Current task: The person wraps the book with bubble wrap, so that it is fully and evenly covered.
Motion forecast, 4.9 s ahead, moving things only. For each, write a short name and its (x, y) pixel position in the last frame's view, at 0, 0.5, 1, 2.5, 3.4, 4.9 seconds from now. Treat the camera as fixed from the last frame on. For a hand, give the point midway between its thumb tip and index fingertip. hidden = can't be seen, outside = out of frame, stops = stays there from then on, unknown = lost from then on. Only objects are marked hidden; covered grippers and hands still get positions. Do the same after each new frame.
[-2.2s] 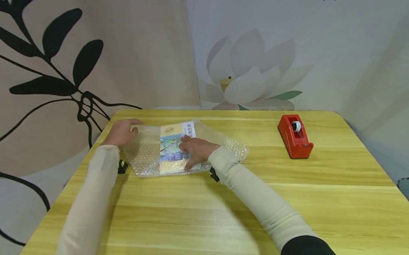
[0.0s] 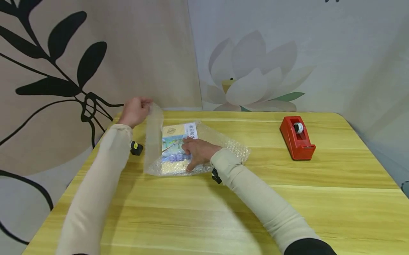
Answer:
clear bubble wrap sheet: (187, 147) (194, 148) (197, 148) (198, 149) (198, 149) (195, 148)
left hand: (146, 104) (181, 113) (187, 125) (178, 133) unknown
right hand: (185, 165) (185, 164) (184, 164) (184, 164) (233, 145) (210, 159)

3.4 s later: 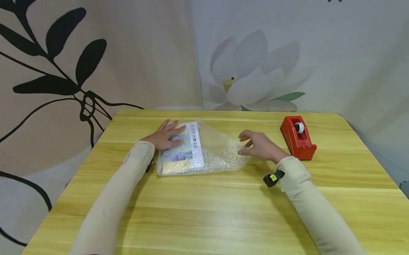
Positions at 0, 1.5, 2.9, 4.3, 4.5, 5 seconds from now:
clear bubble wrap sheet: (199, 149) (196, 148) (181, 147) stops
right hand: (234, 145) (211, 159) (175, 162) (183, 155) (181, 157) unknown

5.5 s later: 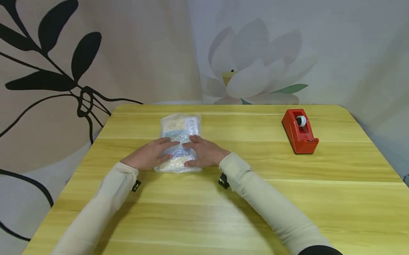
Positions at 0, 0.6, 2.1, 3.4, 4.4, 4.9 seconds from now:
strip of clear tape: hidden hidden hidden (307, 116) (313, 109) (318, 136)
right hand: (180, 155) (182, 153) (306, 135) (303, 111) (314, 102) (318, 139)

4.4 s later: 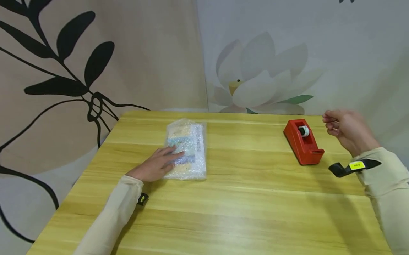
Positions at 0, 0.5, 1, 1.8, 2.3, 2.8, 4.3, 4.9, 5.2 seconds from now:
strip of clear tape: (318, 119) (323, 147) (319, 151) (318, 153) (317, 152) hidden (236, 151) (215, 146) (206, 145)
right hand: (319, 113) (324, 149) (316, 157) (315, 152) (311, 152) (309, 155) (231, 155) (213, 148) (203, 147)

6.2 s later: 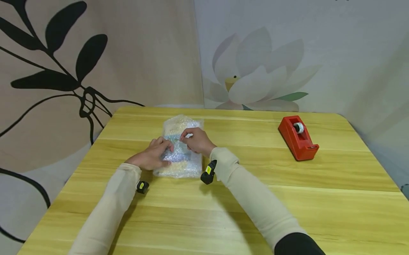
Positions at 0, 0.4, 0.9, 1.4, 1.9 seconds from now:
left hand: (168, 158) (168, 155) (173, 150) (173, 151) unknown

